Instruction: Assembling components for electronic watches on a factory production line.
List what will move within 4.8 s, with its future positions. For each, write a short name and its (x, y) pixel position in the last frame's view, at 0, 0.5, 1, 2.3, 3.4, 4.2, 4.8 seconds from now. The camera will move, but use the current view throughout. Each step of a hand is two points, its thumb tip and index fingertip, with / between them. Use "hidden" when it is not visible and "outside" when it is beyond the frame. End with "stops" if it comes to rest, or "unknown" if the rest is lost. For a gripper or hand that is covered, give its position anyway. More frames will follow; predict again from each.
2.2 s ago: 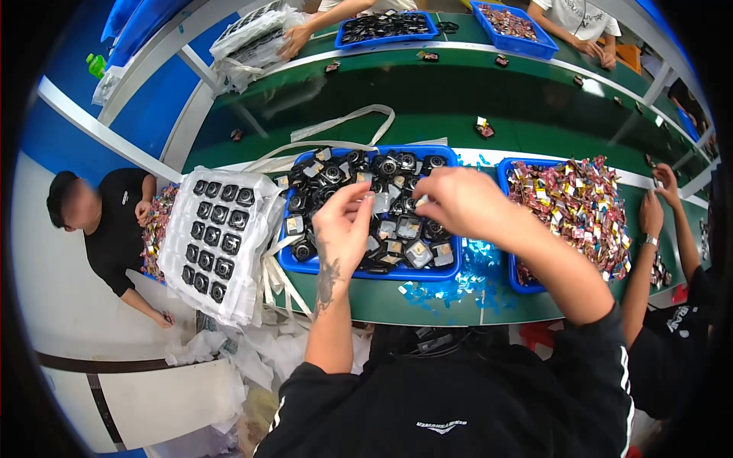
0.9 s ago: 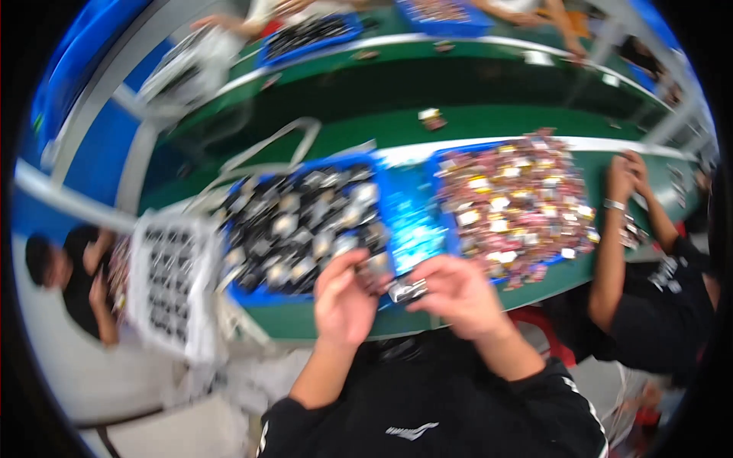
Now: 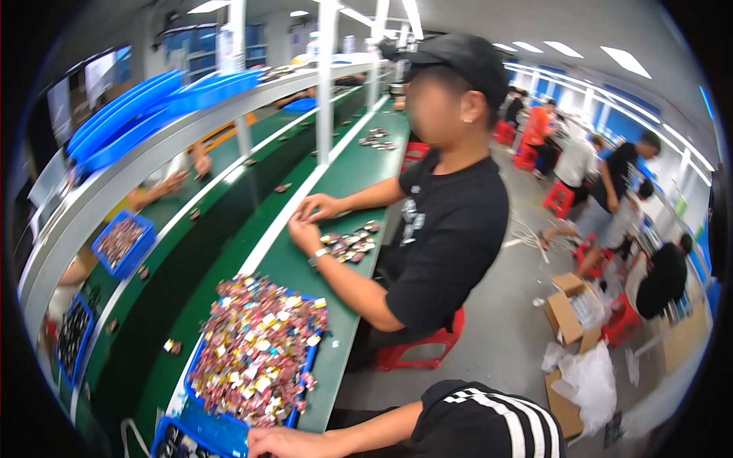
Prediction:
black watch case: (248, 454) (245, 450) hidden hidden hidden outside outside
left hand: outside outside/(232, 445) outside (264, 453)/(272, 439) outside outside/(261, 457) outside/(263, 448)
right hand: outside (254, 455)/(237, 442) outside outside outside/(262, 456) outside/(263, 457) (274, 376)/(270, 367)

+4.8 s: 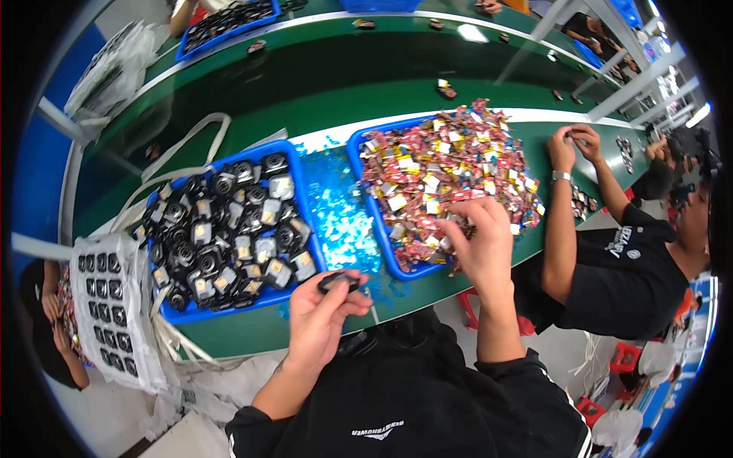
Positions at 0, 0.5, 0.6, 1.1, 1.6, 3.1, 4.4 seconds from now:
black watch case: (338, 283) (322, 276) (319, 276) (309, 270) (368, 239) (326, 249) (317, 256)
red circuit board with battery: hidden (464, 179) (464, 185) (495, 167) (407, 242) hidden (333, 267)
left hand: (341, 282)/(355, 275) (320, 274)/(320, 260) (317, 274)/(318, 257) (303, 267)/(307, 249) (408, 267)/(403, 249) (324, 274)/(317, 234) (313, 275)/(302, 241)
right hand: (448, 223)/(459, 212) (465, 189)/(468, 175) (467, 191)/(468, 178) (486, 174)/(491, 169) (412, 236)/(419, 229) (335, 264)/(335, 255) (346, 281)/(340, 261)

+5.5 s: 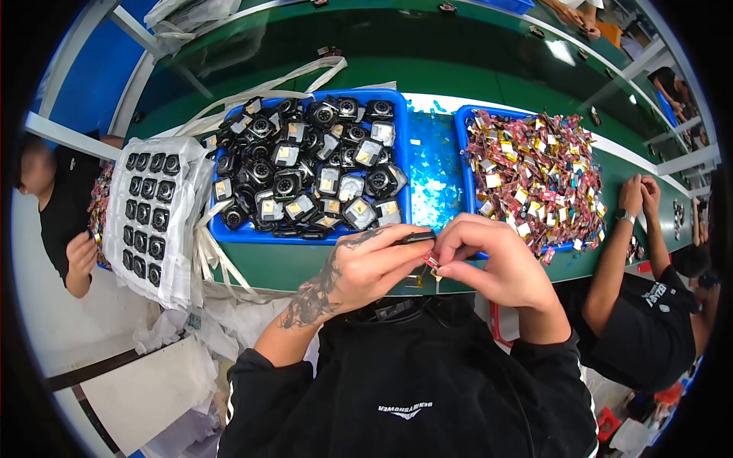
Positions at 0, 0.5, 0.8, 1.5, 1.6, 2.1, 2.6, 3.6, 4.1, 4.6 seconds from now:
black watch case: (417, 238) (418, 238) (414, 240) (416, 236) (409, 238) (442, 78) (515, 74) stops
red circuit board with battery: (432, 264) (418, 254) (410, 257) (407, 248) (400, 250) (435, 72) (508, 71) stops
black watch case: hidden hidden hidden hidden hidden hidden (357, 187) (385, 188) (413, 180) (392, 185)
left hand: (414, 262)/(424, 246) (422, 258)/(424, 238) (419, 259)/(425, 226) (414, 253)/(400, 215) (411, 252)/(395, 211) (364, 162)/(380, 136) (349, 181)/(349, 168) (393, 211)/(406, 197) (435, 216)/(443, 195) (417, 211)/(422, 195)
right hand: (445, 269)/(448, 261) (437, 256)/(447, 244) (435, 253)/(442, 237) (424, 244)/(437, 212) (421, 246)/(430, 211) (436, 87)/(449, 76) (495, 149)/(495, 139) (542, 144)/(542, 142) (570, 155)/(575, 143) (483, 152)/(486, 144)

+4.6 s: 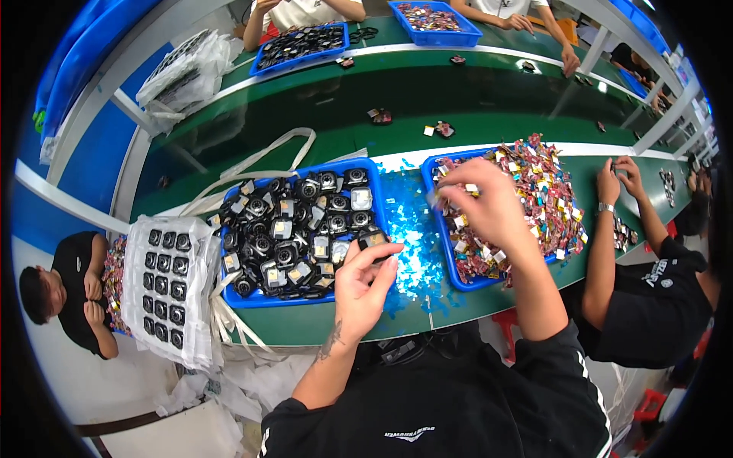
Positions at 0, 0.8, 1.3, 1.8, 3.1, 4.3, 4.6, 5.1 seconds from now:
black watch case: (373, 242) (413, 253) (402, 257) (391, 257) (395, 261) (394, 274) (399, 277) (402, 271)
red circuit board with battery: (436, 199) (426, 269) (423, 264) (410, 261) hidden (420, 299) (416, 272) (410, 264)
left hand: (397, 260)/(401, 246) (427, 278)/(430, 264) (413, 275)/(412, 261) (399, 271)/(401, 265) (396, 282)/(389, 245) (401, 293)/(404, 280) (405, 294)/(406, 280) (398, 286)/(389, 248)
right hand: (448, 197)/(450, 188) (431, 257)/(428, 240) (419, 267)/(423, 260) (436, 247)/(425, 233) (400, 271)/(402, 269) (429, 283)/(424, 277) (420, 292)/(420, 279) (409, 281)/(417, 247)

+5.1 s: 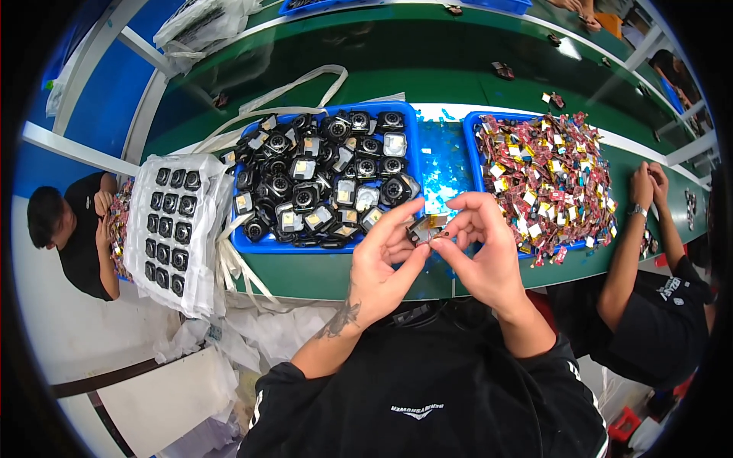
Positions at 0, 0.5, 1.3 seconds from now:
black watch case: (426, 230) (432, 228) (421, 86)
red circuit board with battery: (435, 224) (441, 225) (416, 81)
left hand: (426, 246)/(421, 203) (422, 247)/(418, 208) (228, 290)/(208, 271)
right hand: (438, 242)/(451, 206) (433, 237)/(440, 202) (397, 152)/(400, 135)

